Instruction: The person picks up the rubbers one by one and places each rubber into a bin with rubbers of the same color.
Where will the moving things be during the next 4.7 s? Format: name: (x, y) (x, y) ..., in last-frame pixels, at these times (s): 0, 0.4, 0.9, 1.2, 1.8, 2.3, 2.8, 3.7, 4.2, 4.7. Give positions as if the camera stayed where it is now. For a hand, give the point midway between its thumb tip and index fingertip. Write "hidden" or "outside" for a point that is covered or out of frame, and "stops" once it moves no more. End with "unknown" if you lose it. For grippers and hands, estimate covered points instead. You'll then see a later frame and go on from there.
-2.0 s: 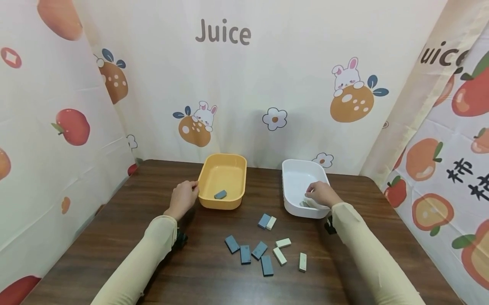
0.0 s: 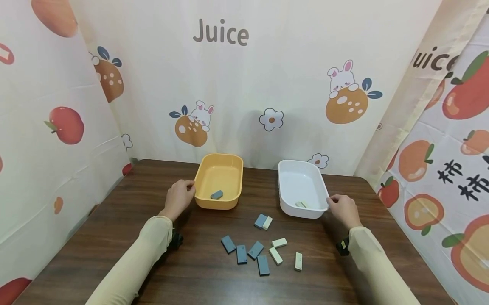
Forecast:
blue-grey rubber: (228, 244) (228, 244) (228, 244) (228, 244) (228, 244) (229, 244) (228, 239) (226, 203) (219, 189) (211, 187)
left hand: (192, 185) (195, 183) (218, 196) (227, 210) (236, 242) (234, 250) (233, 244) (230, 207) (222, 191) (213, 189)

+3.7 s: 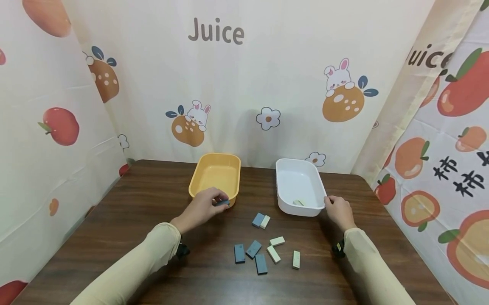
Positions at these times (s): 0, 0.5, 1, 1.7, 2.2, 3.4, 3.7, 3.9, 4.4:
blue-grey rubber: (223, 202) (216, 189) (209, 187) hidden hidden (203, 194) stops
left hand: (228, 206) (219, 191) (211, 188) (204, 191) (206, 190) (198, 184) (194, 184) (193, 185) (189, 186)

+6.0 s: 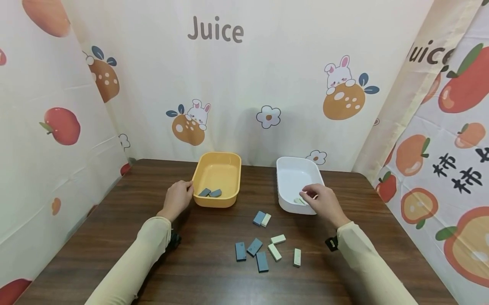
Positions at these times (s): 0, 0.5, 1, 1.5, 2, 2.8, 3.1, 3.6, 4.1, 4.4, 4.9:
pale green rubber: (266, 219) (266, 219) (266, 219) (265, 219) (267, 219) (277, 210) (278, 206) (287, 195) (299, 193) stops
right hand: (302, 195) (281, 203) (270, 214) (262, 220) (265, 220) (272, 215) (276, 210) (286, 198) (300, 196) (303, 195) (306, 195)

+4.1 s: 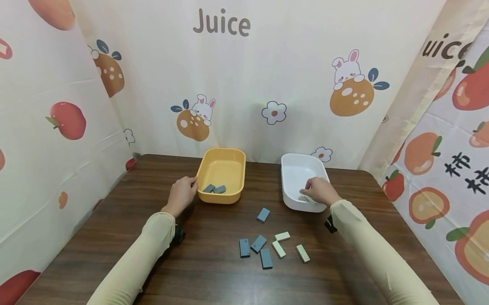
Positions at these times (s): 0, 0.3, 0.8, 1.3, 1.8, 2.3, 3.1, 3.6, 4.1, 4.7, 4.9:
left hand: (196, 181) (196, 181) (196, 181) (196, 181) (196, 181) (196, 182) (195, 181) (195, 181) (195, 180) (207, 179) (213, 179)
right hand: (305, 194) (308, 193) (312, 193) (312, 192) (312, 186) (321, 185) (334, 191) stops

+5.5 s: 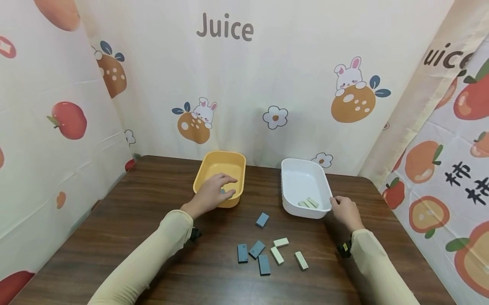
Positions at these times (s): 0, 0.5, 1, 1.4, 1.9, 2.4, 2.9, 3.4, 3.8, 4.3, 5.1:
blue-grey rubber: (262, 219) (262, 219) (262, 219) (263, 219) (261, 222) (263, 221) (260, 220) (257, 214) (253, 203) (246, 187) (231, 182)
left hand: (236, 187) (250, 199) (264, 214) (268, 224) (267, 227) (268, 228) (264, 228) (263, 221) (260, 208) (251, 191) (236, 189)

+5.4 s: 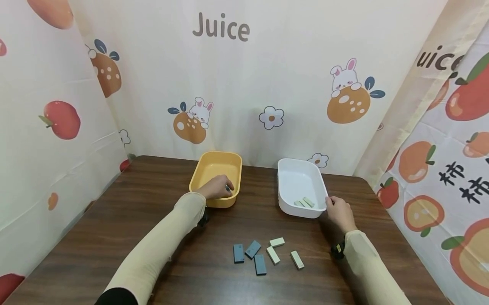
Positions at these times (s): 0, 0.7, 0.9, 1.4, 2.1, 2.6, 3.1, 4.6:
left hand: (232, 194) (231, 193) (226, 188) (213, 181) (198, 179) (192, 180) stops
right hand: (329, 202) (330, 202) (330, 203) (330, 202) (330, 201) (329, 201) (331, 200) (283, 227)

